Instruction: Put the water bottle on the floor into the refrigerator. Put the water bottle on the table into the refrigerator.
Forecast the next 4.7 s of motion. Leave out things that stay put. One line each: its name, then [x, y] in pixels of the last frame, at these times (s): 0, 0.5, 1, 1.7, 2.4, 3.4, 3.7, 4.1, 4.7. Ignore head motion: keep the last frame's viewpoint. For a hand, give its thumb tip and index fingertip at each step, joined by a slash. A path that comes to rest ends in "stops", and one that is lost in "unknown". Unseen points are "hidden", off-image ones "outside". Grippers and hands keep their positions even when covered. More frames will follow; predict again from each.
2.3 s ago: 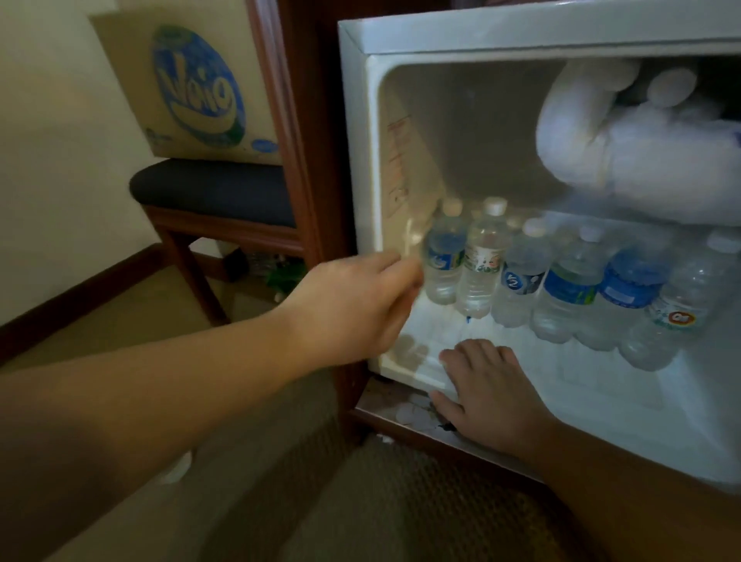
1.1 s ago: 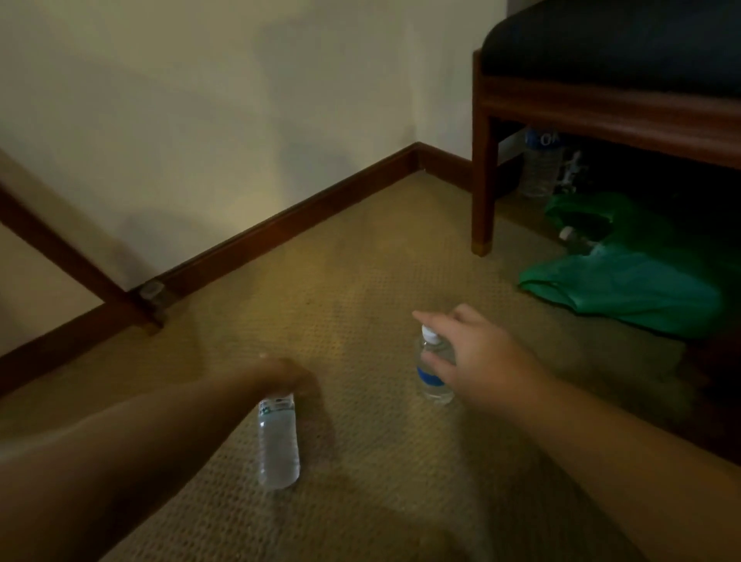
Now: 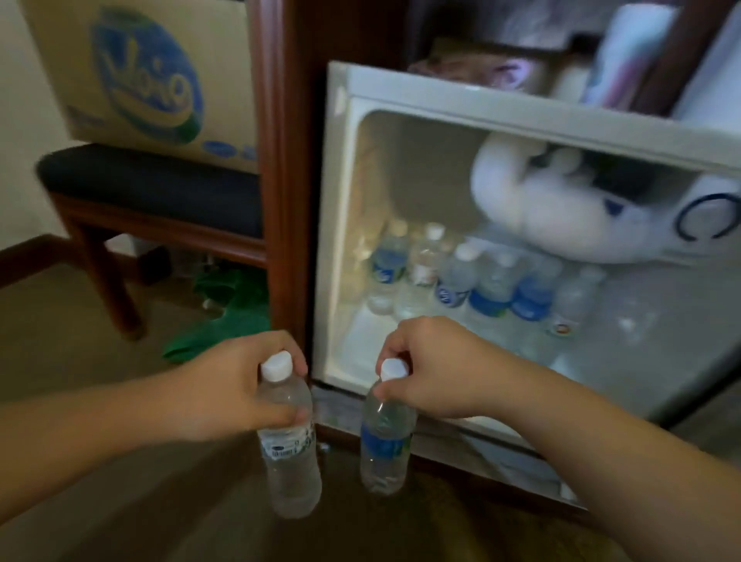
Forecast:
water bottle with white label: [288, 440] [431, 390] [458, 346] [480, 337] [531, 342] [538, 326] [536, 334] stops
water bottle with blue label: [387, 431] [513, 348] [571, 349] [592, 324] [578, 347] stops
left hand: [306, 415]/[304, 374] [456, 351]/[431, 323] [489, 311]/[460, 286] [516, 306]/[486, 288] [585, 315]/[557, 286] [577, 343]/[543, 286] [530, 343]/[508, 298] [468, 305]/[445, 266] unknown
right hand: [374, 387]/[384, 375] [542, 306]/[547, 306] [597, 304]/[600, 301] [562, 341]/[594, 319] [465, 429]/[498, 399] [465, 414]/[496, 391] [464, 404]/[496, 390] [483, 343]/[511, 315] unknown

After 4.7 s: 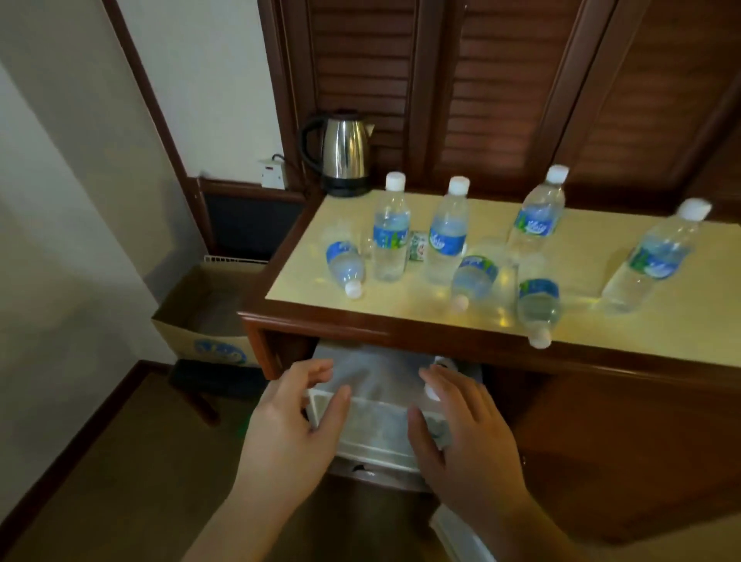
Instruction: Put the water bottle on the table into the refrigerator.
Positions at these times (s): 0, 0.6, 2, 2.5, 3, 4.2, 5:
water bottle with blue label: [344, 262] [344, 262] [320, 362] [337, 490] [346, 472] [365, 434] [367, 431]
water bottle with blue label: [390, 231] [390, 231] [393, 390] [392, 490] [393, 454] [394, 420] [394, 420]
left hand: [346, 396]/[332, 363] [392, 305]/[382, 275] [294, 329]/[285, 332] [336, 462]/[329, 460] [347, 457]/[341, 453] [366, 421]/[361, 416] [369, 418]/[365, 413]
right hand: [413, 406]/[422, 371] [431, 274]/[440, 241] [395, 353]/[402, 330] [391, 473]/[394, 463] [392, 442]/[394, 432] [400, 413]/[399, 406] [373, 384]/[377, 365]

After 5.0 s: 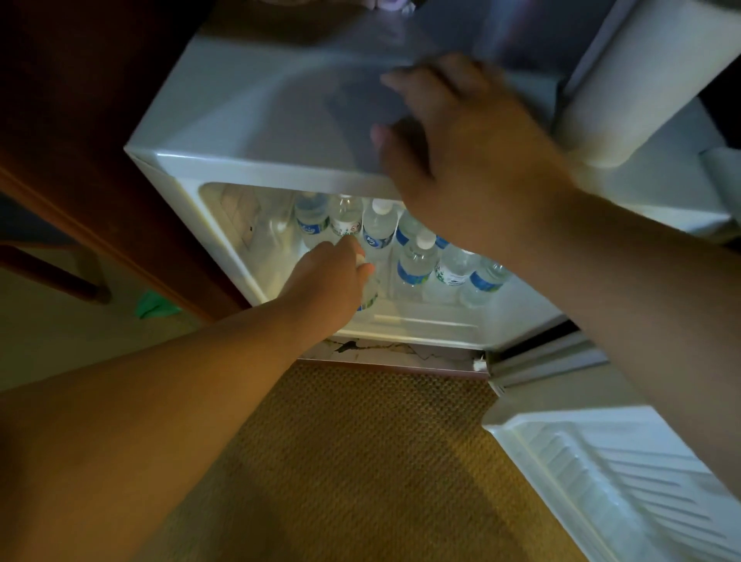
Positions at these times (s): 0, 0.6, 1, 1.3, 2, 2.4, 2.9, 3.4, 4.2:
water bottle with blue label: [366, 287] [377, 272] [384, 266] [384, 265] [367, 259] stops
left hand: [368, 260]/[356, 253] [378, 245]/[367, 255] [372, 245]/[370, 251] [392, 254]/[372, 224] [362, 344]/[330, 301] unknown
right hand: [389, 128]/[398, 74] [385, 117]/[379, 70] [385, 119]/[380, 69] [382, 122]/[380, 76] [382, 125]/[384, 78] [582, 201]/[586, 25] unknown

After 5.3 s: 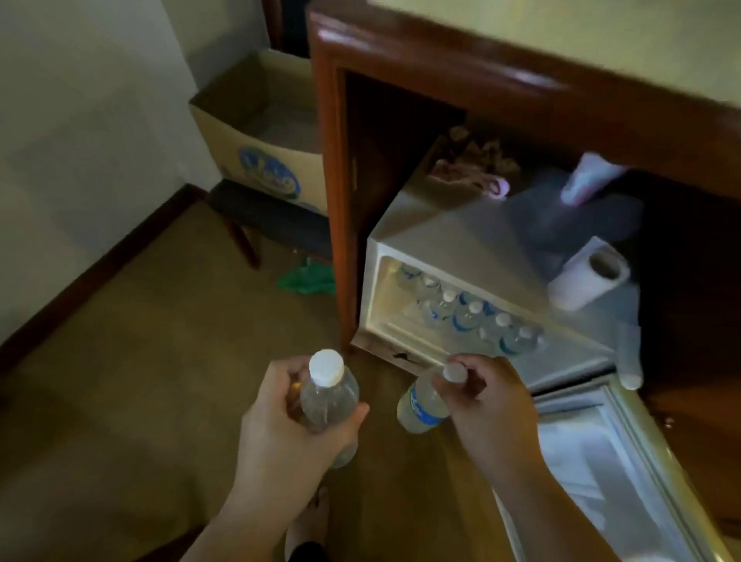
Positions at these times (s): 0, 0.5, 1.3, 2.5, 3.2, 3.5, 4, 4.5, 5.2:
ribbed bottle with white patterned label: [330, 408] [346, 387] [359, 360] [405, 291] [408, 282] [407, 282] [405, 289] stops
water bottle with blue label: [427, 401] [422, 313] [424, 296] stops
left hand: [369, 421]/[325, 368] [370, 400]/[344, 371] [378, 371]/[358, 344] [414, 299]/[405, 278] [413, 288]/[396, 261] [409, 296]/[396, 268] [408, 309]/[403, 298] [506, 79]/[476, 21] unknown
right hand: [434, 376]/[444, 365] [418, 312]/[422, 309] [427, 282]/[433, 277] [477, 264]/[491, 245] [476, 264]/[491, 246] [476, 264]/[490, 246] [459, 275]/[486, 251] outside unknown

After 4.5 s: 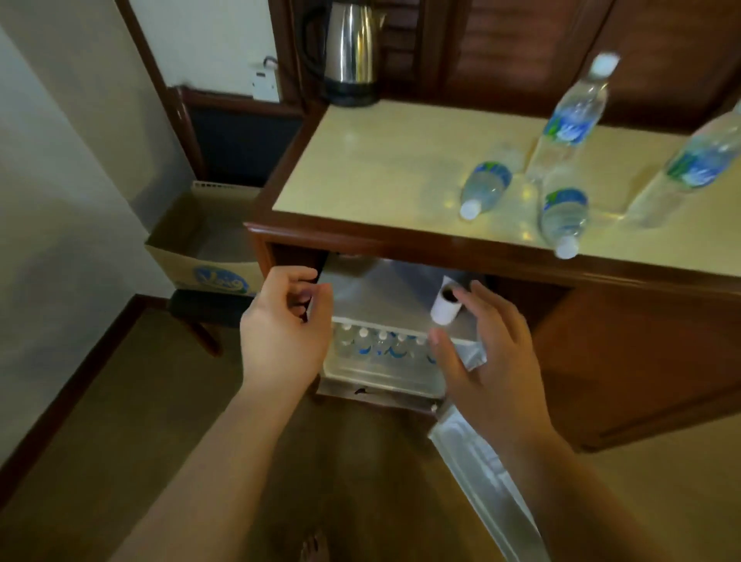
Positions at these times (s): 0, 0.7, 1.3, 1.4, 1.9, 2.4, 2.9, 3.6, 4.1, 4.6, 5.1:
water bottle with blue label: [487, 184] [487, 184] [497, 165] [495, 163] [495, 197] [429, 431] [416, 439] [422, 436] [435, 445] [450, 473] [471, 481]
water bottle with blue label: [564, 210] [564, 210] [568, 207] [571, 207] [583, 266] [502, 445] [476, 452] [470, 460] [486, 475] [520, 526] [532, 537]
left hand: [325, 287]/[312, 273] [500, 198]/[492, 178] [497, 189]/[476, 171] [492, 187]/[476, 170] [477, 188]/[466, 170] [435, 416]/[431, 384] [415, 452]/[410, 435] [416, 451]/[416, 433] [424, 459]/[426, 441] [429, 486]/[433, 465] [450, 489]/[451, 470]
right hand: [436, 329]/[457, 289] [581, 212]/[620, 186] [565, 231]/[591, 220] [569, 233]/[597, 220] [641, 260]/[660, 263] [512, 441]/[525, 438] [467, 445]/[482, 444] [466, 451]/[480, 454] [490, 471]/[492, 480] [530, 523]/[528, 535] [535, 533]/[538, 546]

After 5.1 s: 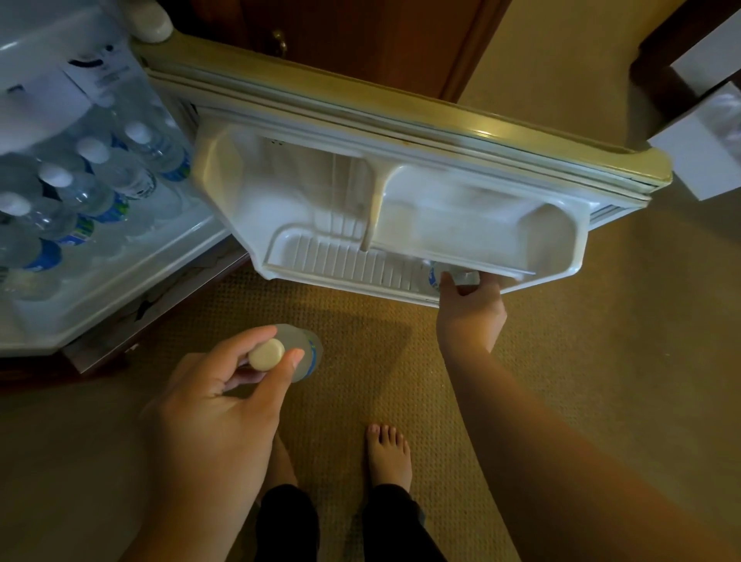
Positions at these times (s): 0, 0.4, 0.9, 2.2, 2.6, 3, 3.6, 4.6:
water bottle with blue label: [291, 352] [259, 289] [303, 228] [402, 283] [437, 278] [443, 279] [443, 279] hidden
left hand: [300, 364]/[277, 331] [293, 315]/[272, 289] [324, 235]/[309, 214] [407, 253]/[387, 248] [439, 255]/[412, 243] [426, 286]/[396, 250] unknown
right hand: [451, 272]/[462, 281] [473, 129]/[483, 100] [443, 71]/[466, 136] [452, 88]/[470, 108] [452, 74]/[465, 119] [444, 67]/[453, 124] unknown

